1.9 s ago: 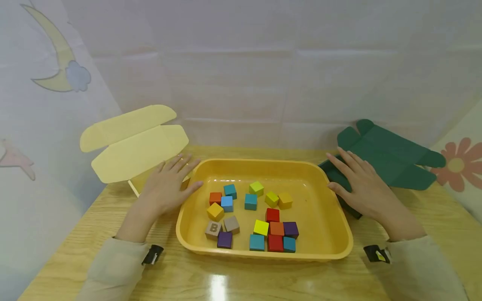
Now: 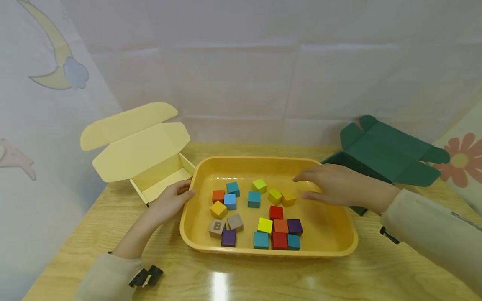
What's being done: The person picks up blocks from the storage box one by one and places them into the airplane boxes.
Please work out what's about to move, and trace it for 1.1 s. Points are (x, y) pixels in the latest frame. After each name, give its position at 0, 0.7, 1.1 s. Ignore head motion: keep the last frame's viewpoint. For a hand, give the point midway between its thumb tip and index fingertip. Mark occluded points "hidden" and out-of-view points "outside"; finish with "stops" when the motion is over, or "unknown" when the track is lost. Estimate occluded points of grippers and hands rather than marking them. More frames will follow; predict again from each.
right hand: (303, 191) (290, 198) (289, 204)

